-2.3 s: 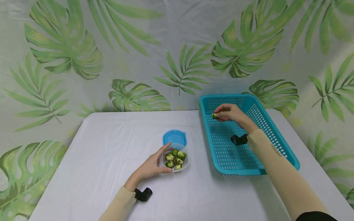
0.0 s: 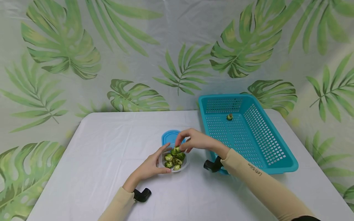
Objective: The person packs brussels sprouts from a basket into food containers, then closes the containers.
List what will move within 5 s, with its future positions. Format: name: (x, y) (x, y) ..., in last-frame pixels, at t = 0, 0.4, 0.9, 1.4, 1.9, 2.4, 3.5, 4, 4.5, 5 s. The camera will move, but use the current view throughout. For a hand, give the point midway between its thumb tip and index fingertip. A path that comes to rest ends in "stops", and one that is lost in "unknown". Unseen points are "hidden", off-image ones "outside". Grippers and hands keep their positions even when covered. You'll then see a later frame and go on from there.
green brussels sprout: (177, 150) (176, 156) (175, 160) stops
right hand: (180, 147) (178, 153) (180, 152) (187, 140) (197, 133) (208, 124) (229, 113) (234, 112) (234, 115) (231, 116)

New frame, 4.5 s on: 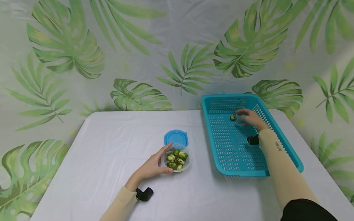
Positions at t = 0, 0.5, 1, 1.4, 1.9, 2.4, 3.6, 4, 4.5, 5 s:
green brussels sprout: (233, 117) (233, 117) (233, 118) (234, 118) (233, 116) (232, 114) (231, 115) (230, 118) (226, 122) (219, 126)
right hand: (238, 115) (234, 117) (236, 117) (237, 117) (237, 115) (236, 112) (236, 114) (235, 116) (232, 120) (224, 124)

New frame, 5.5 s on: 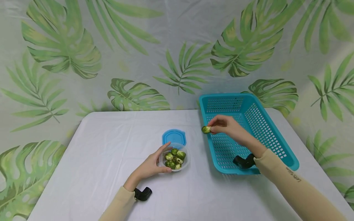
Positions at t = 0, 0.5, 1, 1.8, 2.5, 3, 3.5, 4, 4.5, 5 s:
green brussels sprout: (206, 130) (193, 135) (183, 141) (173, 152) (172, 156) stops
left hand: (173, 155) (174, 155) (174, 154) (173, 155) (173, 154) (173, 154) (174, 155) (173, 153) (166, 142) (163, 137)
right hand: (211, 127) (198, 133) (188, 137) (178, 149) (176, 152) (177, 150) (183, 141) (184, 138) (183, 136) (186, 136)

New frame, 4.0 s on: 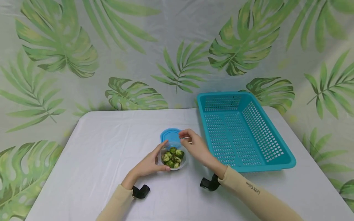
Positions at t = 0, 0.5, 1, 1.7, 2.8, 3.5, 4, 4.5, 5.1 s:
blue plastic lid: (172, 136) (172, 136) (172, 136) (172, 136) (172, 129) (173, 134) (173, 142) (173, 150) (173, 154)
left hand: (172, 152) (164, 141) (162, 137) (163, 132) (164, 129) (165, 133) (164, 141) (165, 147) (165, 152)
right hand: (182, 136) (181, 135) (184, 135) (185, 134) (186, 129) (187, 132) (188, 137) (187, 142) (186, 146)

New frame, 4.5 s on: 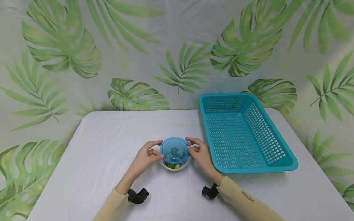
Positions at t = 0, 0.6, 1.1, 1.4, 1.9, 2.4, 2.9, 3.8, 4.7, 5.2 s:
right hand: (189, 142) (187, 147) stops

